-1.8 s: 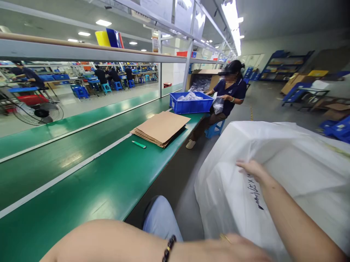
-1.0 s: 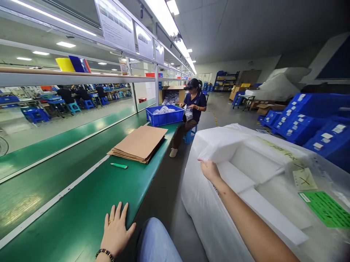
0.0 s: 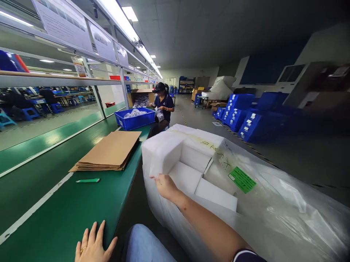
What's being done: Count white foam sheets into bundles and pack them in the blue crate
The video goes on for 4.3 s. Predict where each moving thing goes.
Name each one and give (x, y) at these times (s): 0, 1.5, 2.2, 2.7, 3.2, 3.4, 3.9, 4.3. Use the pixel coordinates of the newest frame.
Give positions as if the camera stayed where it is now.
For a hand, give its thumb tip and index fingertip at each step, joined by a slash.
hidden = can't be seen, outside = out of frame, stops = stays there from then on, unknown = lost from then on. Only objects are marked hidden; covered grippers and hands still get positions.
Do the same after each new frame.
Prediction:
large plastic bag of foam sheets: (224, 189) (231, 181) stops
thin stack of white foam sheets: hidden hidden (226, 152) (171, 201) (169, 213) (183, 212) (184, 212) (177, 213)
single white foam sheet: hidden hidden hidden hidden (216, 157) (219, 158) (184, 206) (177, 210)
left hand: (113, 237)/(102, 222) (112, 238)/(102, 223) (187, 184)/(188, 174) (158, 202)/(156, 188) (155, 220)/(157, 201) (166, 218)/(167, 202) (168, 207)/(169, 197) (165, 220)/(164, 205)

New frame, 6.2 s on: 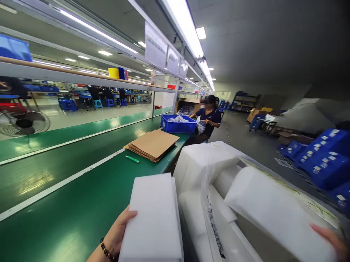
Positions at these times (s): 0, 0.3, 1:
thin stack of white foam sheets: (153, 218) (128, 215) outside
left hand: (138, 211)/(144, 200) (104, 213)/(115, 200) outside

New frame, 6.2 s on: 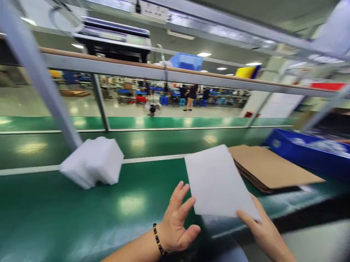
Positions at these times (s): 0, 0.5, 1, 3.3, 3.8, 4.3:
small stack of white foam sheets: (219, 182) (113, 158) (128, 161) stops
left hand: (199, 225)/(195, 195) (110, 167)/(100, 158) (157, 211)/(164, 204) unknown
right hand: (238, 207)/(241, 192) (125, 168)/(134, 152) (153, 188)/(154, 174) unknown

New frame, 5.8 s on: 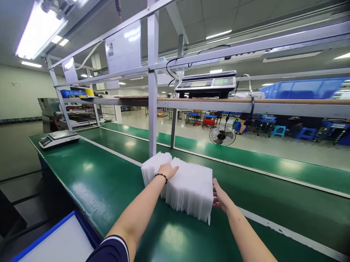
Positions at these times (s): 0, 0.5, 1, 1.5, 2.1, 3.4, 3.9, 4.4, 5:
large stack of white foam sheets: (189, 189) (228, 219) (237, 257) outside outside outside outside outside outside
left hand: (179, 168)/(174, 167) (180, 180)/(187, 187) (205, 210)/(197, 196) (190, 224)/(194, 207) outside/(189, 225) outside/(191, 230) outside/(190, 230) stops

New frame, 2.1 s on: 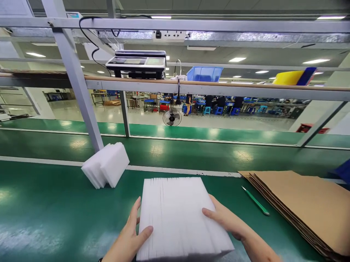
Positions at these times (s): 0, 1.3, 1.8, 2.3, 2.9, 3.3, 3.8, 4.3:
left hand: (149, 221)/(138, 199) (148, 227)/(140, 202) (146, 228)/(139, 203) (146, 229)/(139, 202) (145, 230)/(139, 201) (145, 230)/(138, 200) (146, 233)/(139, 200) (146, 234)/(139, 199)
right hand: (203, 206)/(199, 194) (187, 209)/(197, 212) (194, 209)/(195, 198) (183, 203)/(190, 213) (177, 210)/(184, 203) (180, 207)/(177, 198) (156, 215)/(171, 205) (167, 211)/(175, 199)

